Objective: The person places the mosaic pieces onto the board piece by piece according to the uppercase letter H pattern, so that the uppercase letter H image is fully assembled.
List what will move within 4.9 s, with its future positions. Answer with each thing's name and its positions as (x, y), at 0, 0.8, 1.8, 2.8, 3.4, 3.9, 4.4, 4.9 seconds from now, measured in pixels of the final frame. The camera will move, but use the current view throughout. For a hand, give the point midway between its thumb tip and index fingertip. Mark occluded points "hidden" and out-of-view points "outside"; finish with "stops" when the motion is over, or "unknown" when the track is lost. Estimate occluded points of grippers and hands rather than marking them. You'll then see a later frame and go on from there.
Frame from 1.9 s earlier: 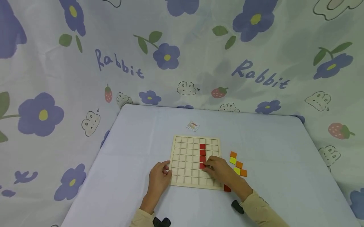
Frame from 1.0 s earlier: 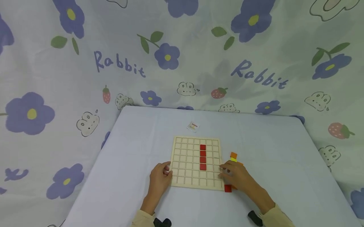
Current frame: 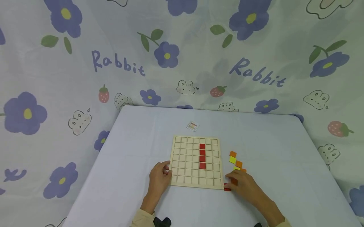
red square tile: (227, 187) (227, 187) (228, 184) (222, 176) (214, 174) (208, 173) (204, 172) (203, 172)
right hand: (223, 184) (226, 191) (227, 189) (220, 181) (212, 178) (204, 177) (200, 175) (200, 176)

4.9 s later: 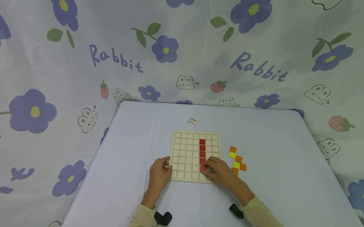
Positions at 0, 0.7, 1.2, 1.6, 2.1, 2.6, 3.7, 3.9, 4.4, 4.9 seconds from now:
right hand: (200, 172) (200, 172) (200, 172) (204, 170) (229, 158) stops

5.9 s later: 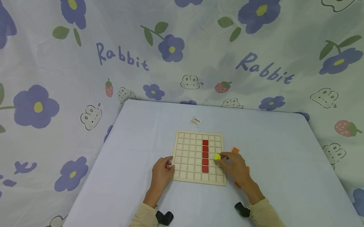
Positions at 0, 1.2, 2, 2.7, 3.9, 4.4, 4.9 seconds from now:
yellow square tile: (217, 156) (204, 155) (199, 154) stops
right hand: (216, 161) (201, 159) (196, 157) (196, 157) (196, 155) (206, 156) (224, 162)

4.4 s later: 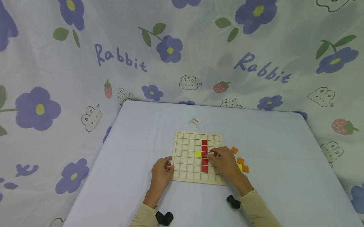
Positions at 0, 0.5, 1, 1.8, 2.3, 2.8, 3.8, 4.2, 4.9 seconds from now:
yellow square tile: (239, 166) (239, 166) (239, 166) (241, 168) (241, 167) (241, 167) (241, 164) (239, 164) (229, 162)
right hand: (205, 156) (224, 161) (234, 166) (242, 171) (241, 171) (241, 171) (240, 169) (238, 168) (228, 165)

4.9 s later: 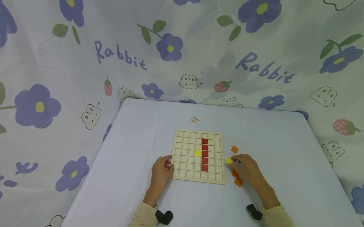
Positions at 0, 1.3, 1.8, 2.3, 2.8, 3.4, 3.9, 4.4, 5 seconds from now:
yellow square tile: (229, 161) (197, 153) (193, 152) stops
right hand: (228, 165) (194, 157) (190, 156) (189, 155) (189, 155) (190, 153) (208, 149) (227, 149) (234, 151)

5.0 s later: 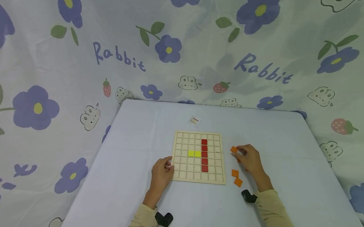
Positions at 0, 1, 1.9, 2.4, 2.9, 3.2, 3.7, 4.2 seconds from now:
orange square tile: (234, 149) (229, 148) (212, 145) (200, 143) (188, 142) stops
right hand: (233, 152) (227, 150) (210, 146) (197, 145) (185, 143) stops

